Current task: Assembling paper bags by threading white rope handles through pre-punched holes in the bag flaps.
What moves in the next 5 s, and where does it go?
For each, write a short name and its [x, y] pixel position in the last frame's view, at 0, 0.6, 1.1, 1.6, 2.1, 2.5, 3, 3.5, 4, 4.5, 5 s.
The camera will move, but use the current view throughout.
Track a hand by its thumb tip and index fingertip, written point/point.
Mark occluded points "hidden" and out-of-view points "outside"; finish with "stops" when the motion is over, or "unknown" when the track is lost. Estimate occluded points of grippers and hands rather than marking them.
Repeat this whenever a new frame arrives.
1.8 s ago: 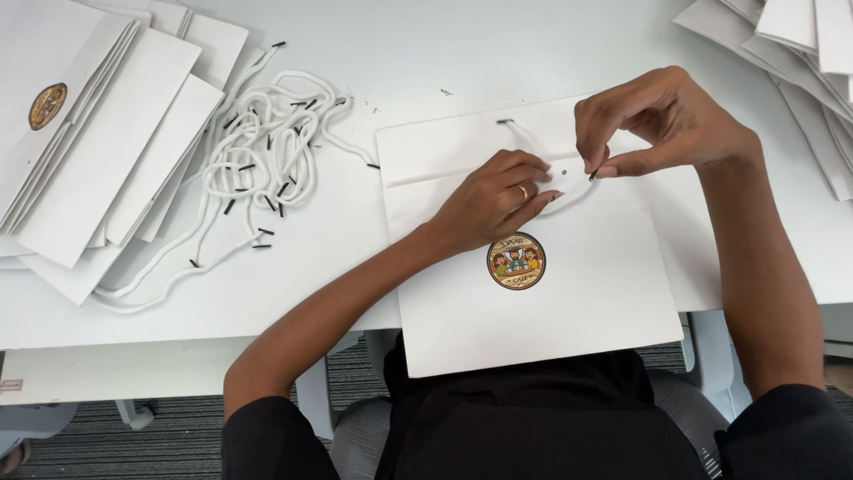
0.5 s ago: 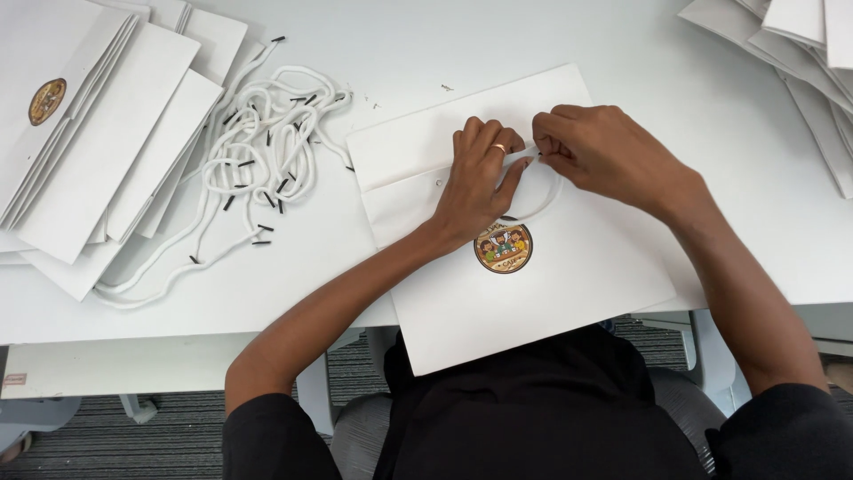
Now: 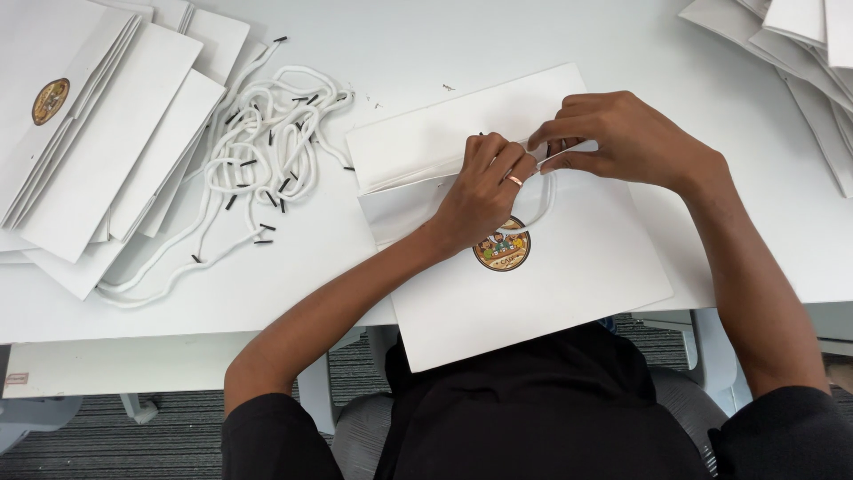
white paper bag with round logo: [509, 224] [516, 225] [513, 223] [493, 209] [494, 208] [500, 211] [513, 209] stops
white rope handle with black tips: [522, 228] [529, 242] [523, 232] [502, 204] [501, 219] [530, 207] [529, 186] [530, 179] [534, 192] [543, 212] [538, 186]
left hand: [525, 172]/[528, 162] [532, 181]/[538, 179] [527, 176]/[534, 166] [512, 148]/[506, 144] [509, 145]/[504, 140] [520, 152]/[511, 138] [453, 136]/[478, 135] [491, 138]/[492, 135] [499, 139]/[500, 123] [502, 142]/[504, 145] [440, 131]/[447, 131]
right hand: [551, 170]/[542, 145] [570, 163]/[562, 158] [563, 143]/[569, 135] [530, 158]/[547, 158] [525, 168]/[541, 173] [562, 170]/[587, 177] [581, 147]/[604, 151] [499, 163]/[510, 132] [505, 156]/[517, 140] [512, 149]/[518, 132] [497, 174]/[501, 163]

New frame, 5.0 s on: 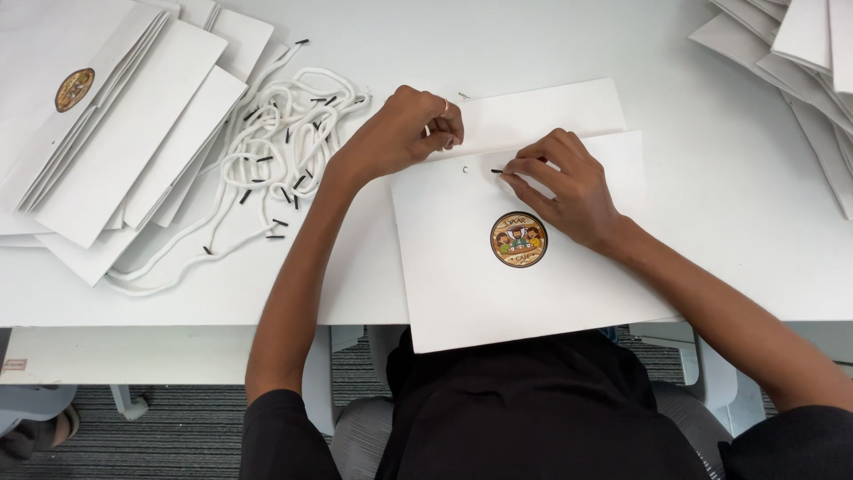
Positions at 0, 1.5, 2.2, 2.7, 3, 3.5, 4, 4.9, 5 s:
white paper bag with round logo: [525, 217] [503, 226] [503, 229] stops
white rope handle with black tips: [546, 193] [555, 214] [561, 200] [562, 210] [563, 210] [567, 196] [565, 193] [532, 246] [532, 246]
white rope handle with black tips: hidden hidden hidden hidden hidden hidden hidden [444, 129] [414, 111]
left hand: [453, 135]/[459, 135] [434, 177]/[450, 175] [426, 178]/[442, 173] [407, 169]/[417, 171] [422, 172]/[419, 175] [439, 177]/[431, 174] [369, 107]/[346, 79] [457, 89]/[473, 91] [436, 74]/[450, 73]
right hand: [506, 180]/[511, 169] [470, 199]/[464, 191] [452, 200]/[468, 190] [457, 201]/[473, 199] [469, 195]/[479, 193] [473, 193]/[484, 197] [471, 193]/[483, 199] [495, 140]/[494, 139] [506, 127]/[506, 127]

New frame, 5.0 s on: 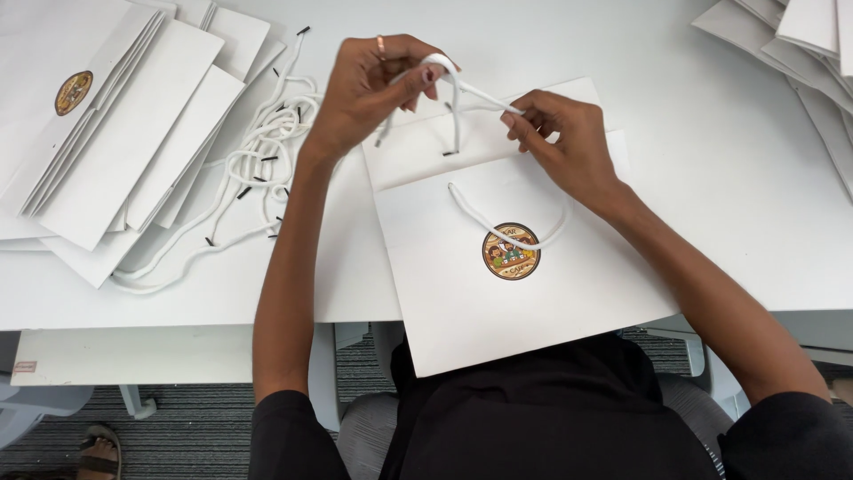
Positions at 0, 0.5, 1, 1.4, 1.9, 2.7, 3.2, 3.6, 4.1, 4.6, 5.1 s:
white paper bag with round logo: [510, 227] [510, 227] [510, 227] [516, 234] [508, 219] [502, 207] [497, 203] stops
white rope handle with black tips: [480, 93] [560, 123] [554, 124] [574, 139] [573, 121] [539, 109] [527, 111] [531, 114] [516, 105] [523, 111] [546, 140]
white rope handle with black tips: [395, 107] [341, 78] [346, 71] stops
left hand: [433, 72]/[447, 71] [335, 76]/[325, 74] [470, 112]/[462, 93] [546, 200]/[531, 158] [529, 178]/[538, 166] [538, 183]/[532, 188] [529, 171]/[527, 179] stops
right hand: [506, 123]/[506, 123] [597, 110]/[573, 112] [566, 100]/[556, 88] [577, 82]/[581, 79] [588, 70]/[589, 63] [567, 139]/[549, 140] [558, 146]/[546, 136] [547, 158]/[534, 144] [542, 151]/[536, 146] [543, 130]/[538, 133] [548, 119]/[571, 149]

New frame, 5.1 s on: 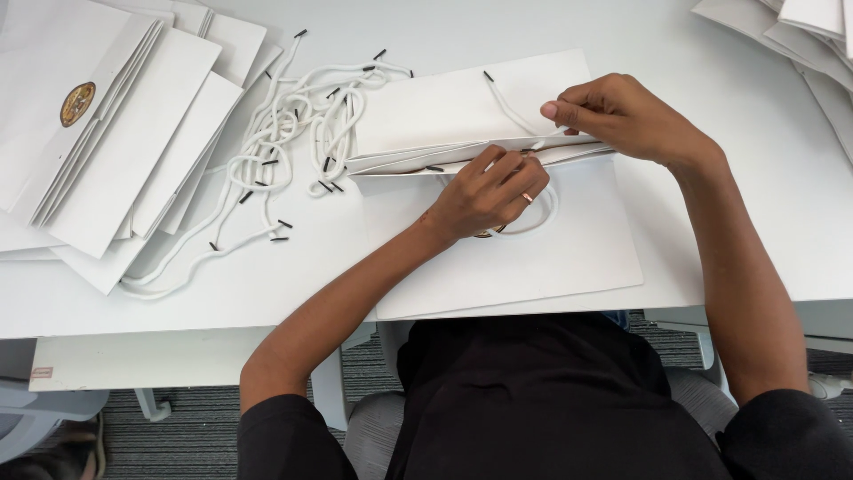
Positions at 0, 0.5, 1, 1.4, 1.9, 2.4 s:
white paper bag with round logo: [496, 200] [503, 203] [512, 215] [513, 217] [512, 216] [510, 224]
white rope handle with black tips: [546, 133] [617, 94] [618, 123] [589, 145] [615, 138] [607, 121]
left hand: [530, 165]/[526, 173] [539, 169]/[537, 174] [557, 213]/[545, 215] [564, 240]/[540, 239] [559, 211]/[547, 205] [471, 188]/[445, 155]
right hand: [548, 113]/[572, 142] [619, 35]/[635, 97] [604, 105]/[609, 96] [607, 184]/[610, 168] [601, 142]/[600, 134] [598, 88]/[589, 87]

